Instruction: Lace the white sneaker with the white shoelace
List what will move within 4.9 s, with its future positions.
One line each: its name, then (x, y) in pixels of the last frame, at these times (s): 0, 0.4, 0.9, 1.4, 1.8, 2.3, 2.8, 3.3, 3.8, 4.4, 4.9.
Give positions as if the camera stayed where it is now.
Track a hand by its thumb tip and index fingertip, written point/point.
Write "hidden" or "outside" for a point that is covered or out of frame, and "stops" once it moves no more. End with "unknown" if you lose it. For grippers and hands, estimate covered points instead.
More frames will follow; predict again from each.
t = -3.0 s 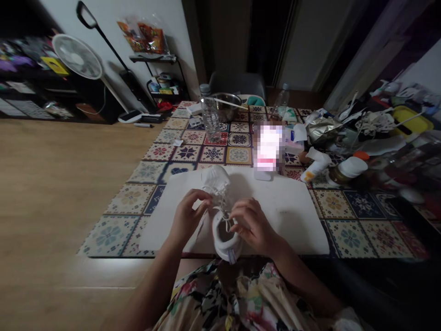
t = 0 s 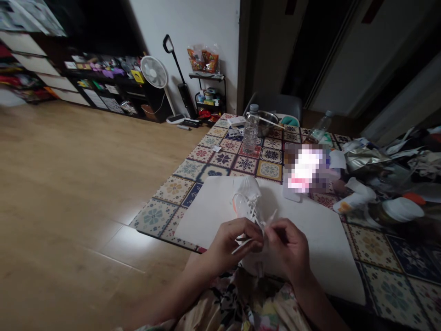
white shoelace: (263, 230) (256, 233) (256, 214) (256, 222) (255, 224) (256, 219) (256, 215) (257, 217) (255, 216) (254, 215) (255, 219)
left hand: (260, 244)/(262, 247) (254, 234)/(256, 239) (232, 198)/(227, 208) (219, 196)/(215, 203) (241, 229)/(239, 236) (248, 227)/(249, 232) (257, 223)/(254, 212) (258, 223)/(252, 223) (257, 220)/(255, 218) (257, 217)/(254, 219) (252, 207)/(250, 210)
right hand: (268, 230)/(269, 237) (261, 239)/(256, 236) (295, 221)/(289, 228) (306, 217)/(300, 234) (273, 226)/(272, 234) (276, 223)/(273, 227) (259, 218)/(257, 219) (261, 215)/(261, 214) (258, 219)/(256, 222) (257, 225)/(250, 225) (260, 239)/(261, 244)

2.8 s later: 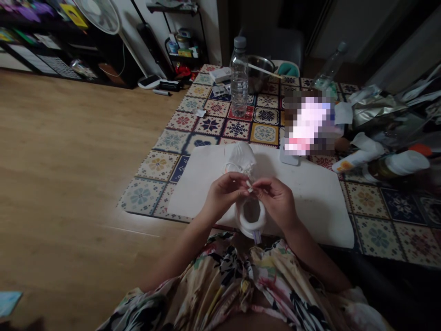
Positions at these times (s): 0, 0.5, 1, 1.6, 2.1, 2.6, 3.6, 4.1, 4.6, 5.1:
white shoelace: (249, 186) (251, 187) (249, 186) (248, 186) (249, 189) (246, 189) (250, 194) (253, 195) (251, 194) (251, 201)
left hand: (251, 194)/(248, 183) (252, 193)/(246, 194) (251, 191)/(249, 188) (251, 189)/(248, 189) (246, 177)/(243, 180) (235, 183)/(233, 187) (251, 201)/(247, 203) (231, 199)/(231, 203) (171, 195)/(170, 195) (254, 207)/(250, 205)
right hand: (253, 189)/(251, 189) (255, 185)/(255, 184) (252, 189)/(250, 192) (251, 195)/(244, 197) (255, 209)/(256, 214) (258, 200)/(247, 197) (255, 193)/(255, 194) (272, 192)/(270, 196) (348, 187)/(336, 194) (254, 213)/(246, 206)

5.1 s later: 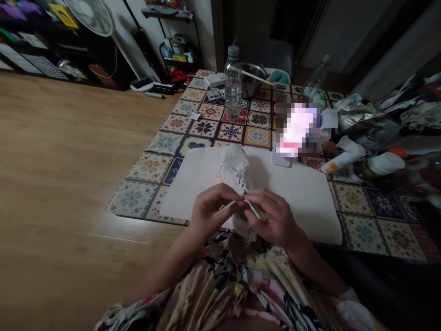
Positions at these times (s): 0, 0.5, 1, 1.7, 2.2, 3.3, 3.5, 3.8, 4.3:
white shoelace: (244, 200) (244, 198) (242, 198) (242, 194) (243, 194) (244, 187) stops
left hand: (247, 205)/(243, 204) (246, 210)/(249, 206) (241, 201)/(238, 200) (197, 170)/(196, 177) (226, 203)/(225, 207) (248, 192)/(243, 193) (244, 193)/(241, 193) (245, 192)/(245, 189) (245, 189)/(244, 188)
right hand: (247, 211)/(238, 204) (251, 207)/(244, 203) (244, 208)/(238, 208) (291, 188)/(288, 200) (263, 201)/(261, 204) (249, 189)/(248, 190) (249, 185)/(251, 182) (249, 191)/(245, 191) (246, 195)/(245, 190)

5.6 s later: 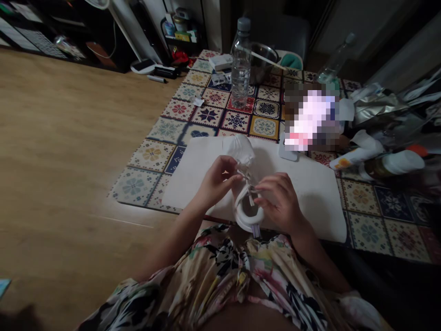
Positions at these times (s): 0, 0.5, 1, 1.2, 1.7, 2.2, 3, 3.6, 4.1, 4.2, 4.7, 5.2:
white shoelace: (247, 183) (252, 195) (249, 193) (249, 191) (243, 184) (246, 192) (248, 200) (249, 202) (252, 197) (248, 200) (244, 199) (246, 181)
left hand: (243, 177)/(234, 169) (244, 197)/(247, 189) (249, 195)/(246, 196) (249, 193)/(247, 195) (219, 187)/(217, 195) (205, 192)/(203, 196) (251, 204)/(255, 200) (250, 201)/(253, 196) (251, 206)/(250, 208) (250, 207)/(249, 208) (247, 199)/(247, 202) (211, 157)/(208, 165)
right hand: (253, 199)/(253, 192) (282, 246)/(279, 251) (254, 189)/(251, 191) (255, 186)/(254, 190) (276, 190)/(271, 196) (303, 187)/(301, 189) (252, 206)/(248, 210) (256, 202)/(245, 196) (256, 200)/(251, 208) (255, 199)/(252, 202) (246, 204)/(245, 201) (300, 183)/(292, 190)

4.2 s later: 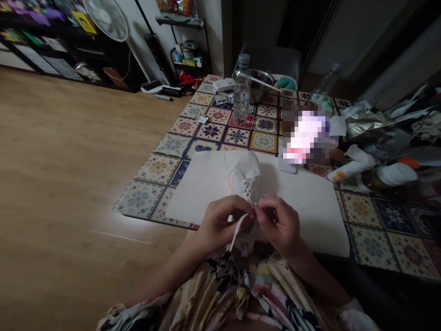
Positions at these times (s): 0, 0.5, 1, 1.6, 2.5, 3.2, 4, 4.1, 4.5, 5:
white shoelace: (251, 211) (246, 210) (248, 193) (245, 202) (248, 197) (246, 198) (248, 196) (247, 196) (247, 198) (246, 201)
left hand: (252, 218)/(252, 219) (249, 211)/(249, 213) (216, 170)/(212, 178) (225, 189)/(227, 203) (235, 203)/(235, 208) (250, 205)/(246, 197) (247, 203)/(248, 199) (247, 203)/(248, 200) (247, 200)/(243, 203) (240, 186)/(235, 194)
right hand: (257, 210)/(254, 213) (249, 216)/(248, 212) (298, 195)/(292, 202) (270, 205)/(268, 215) (266, 205)/(261, 204) (248, 204)/(246, 202) (250, 200)/(246, 201) (249, 201)/(248, 202) (246, 205)/(242, 202) (252, 220)/(252, 223)

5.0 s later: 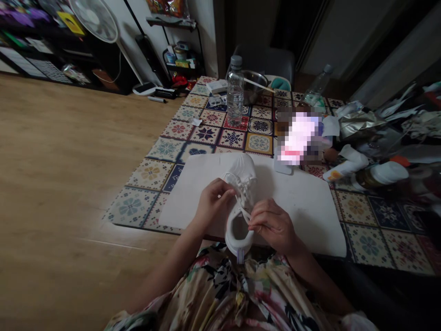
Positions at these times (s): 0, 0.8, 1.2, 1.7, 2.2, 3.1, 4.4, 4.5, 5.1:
white shoelace: (243, 205) (244, 210) (242, 212) (240, 205) (243, 199) (253, 213) (244, 206) stops
left hand: (235, 190)/(231, 198) (241, 213)/(241, 208) (243, 212)/(238, 213) (245, 210)/(241, 214) (203, 194)/(205, 207) (253, 222)/(250, 224) (202, 175)/(195, 182) (199, 175)/(192, 183) (232, 211)/(227, 214)
right hand: (248, 225)/(249, 229) (276, 274)/(275, 272) (249, 214)/(242, 212) (250, 210)/(246, 211) (289, 196)/(286, 207) (259, 219)/(253, 229) (297, 194)/(298, 199) (297, 197)/(299, 200) (259, 213)/(259, 216)

